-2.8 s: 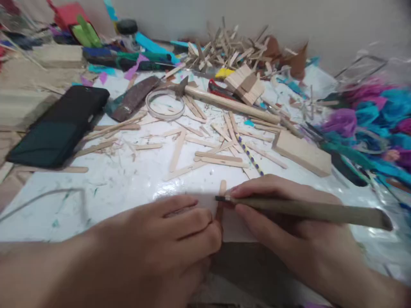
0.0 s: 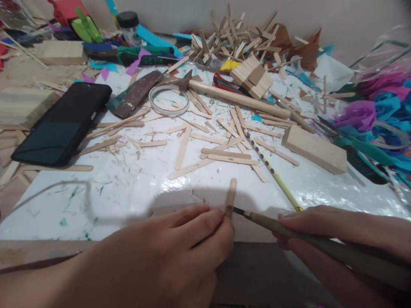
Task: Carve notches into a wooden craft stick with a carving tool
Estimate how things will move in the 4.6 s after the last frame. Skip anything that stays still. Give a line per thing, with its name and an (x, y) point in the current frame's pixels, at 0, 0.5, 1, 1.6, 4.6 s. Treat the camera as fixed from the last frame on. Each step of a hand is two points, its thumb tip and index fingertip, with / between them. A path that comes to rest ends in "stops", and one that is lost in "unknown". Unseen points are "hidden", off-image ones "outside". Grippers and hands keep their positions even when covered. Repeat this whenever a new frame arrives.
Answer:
carving tool with olive-green handle: hidden hidden hidden (338, 221) (333, 233)
left hand: (224, 266)/(222, 249) (225, 269)/(222, 252) (228, 277)/(223, 252) (230, 278)/(227, 257) (227, 271)/(226, 253)

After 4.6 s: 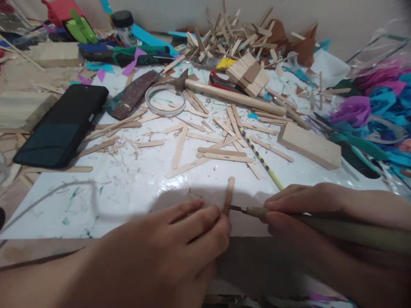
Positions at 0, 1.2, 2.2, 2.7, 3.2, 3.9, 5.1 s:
carving tool with olive-green handle: (321, 226) (310, 217) (315, 224) (318, 228) (315, 229) (310, 230) (304, 223)
wooden craft stick being notched: (227, 205) (219, 209) (214, 208) stops
left hand: (222, 264)/(223, 247) (201, 200)/(198, 223) (199, 200)/(210, 217) (195, 201)/(207, 220) (202, 206)/(202, 223) (190, 205)/(206, 222) (201, 200)/(210, 217)
right hand: (273, 208)/(270, 212) (244, 211)/(245, 216) unknown

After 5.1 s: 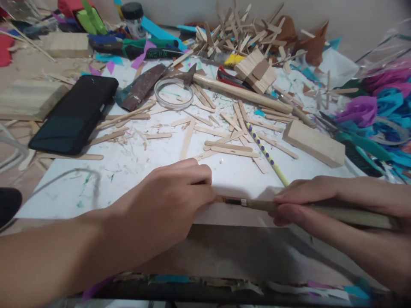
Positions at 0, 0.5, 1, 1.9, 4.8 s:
carving tool with olive-green handle: (308, 212) (295, 209) (298, 211) (319, 204) hidden
wooden craft stick being notched: (220, 198) (219, 199) (221, 200) (229, 191) (230, 195)
left hand: (208, 190)/(216, 207) (206, 191)/(215, 207) (207, 191)/(212, 205) (221, 200)/(218, 211) (221, 216)/(224, 215)
right hand: (278, 212)/(279, 206) (274, 211)/(275, 210) (281, 205)/(278, 212) (296, 195)/(291, 197) unknown

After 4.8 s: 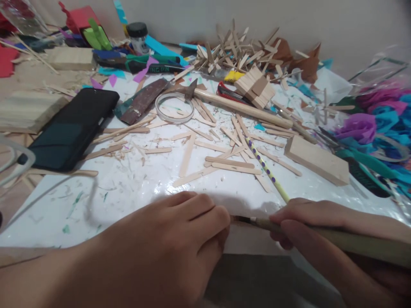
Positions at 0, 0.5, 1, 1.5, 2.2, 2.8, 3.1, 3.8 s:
carving tool with olive-green handle: hidden hidden hidden (329, 230) (327, 220) (345, 259) (338, 244) (341, 247)
left hand: (224, 248)/(227, 241) (220, 245)/(225, 240) (216, 253)/(225, 243) (215, 250)/(224, 239) (217, 220)/(221, 239) (215, 228)/(219, 239) unknown

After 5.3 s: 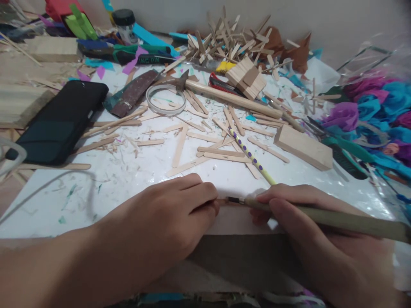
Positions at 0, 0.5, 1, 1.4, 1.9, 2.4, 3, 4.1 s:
carving tool with olive-green handle: (315, 216) (317, 210) (317, 208) (317, 210) (317, 211) (315, 210) (322, 207) (326, 214)
left hand: (209, 214)/(216, 217) (209, 213)/(214, 219) (212, 215)/(217, 218) (210, 214)/(216, 217) (208, 216)/(216, 216) (203, 215)/(213, 217) (229, 228)/(240, 213) (228, 251)/(228, 239)
right hand: (266, 196)/(259, 205) (266, 192)/(260, 205) (262, 192)/(256, 192) (269, 195)/(263, 205) (267, 192)/(261, 202) (267, 190)/(261, 203) (274, 184)/(267, 202) (262, 201)/(265, 201)

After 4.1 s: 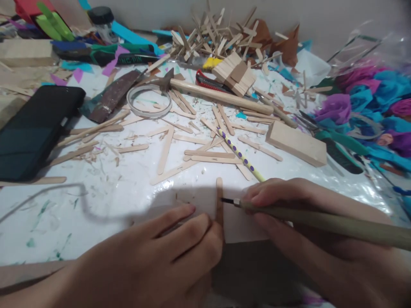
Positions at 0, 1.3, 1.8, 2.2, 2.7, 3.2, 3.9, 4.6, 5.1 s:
carving tool with olive-green handle: (318, 221) (298, 228) (308, 210) (304, 218) (301, 226) (302, 229) (296, 235) (300, 222) hidden
wooden craft stick being notched: (220, 208) (221, 208) (220, 208) (220, 208) (220, 208) (220, 209) (220, 208) (219, 213) (212, 212)
left hand: (214, 266)/(218, 248) (213, 263)/(212, 253) (214, 273)/(221, 250) (212, 270)/(220, 249) (213, 267)/(220, 248) (209, 268)/(216, 252) (209, 273)/(219, 251) (204, 266)/(212, 249) (199, 255)/(201, 251)
right hand: (251, 207)/(254, 206) (253, 216)/(254, 210) (249, 204)/(254, 208) unknown

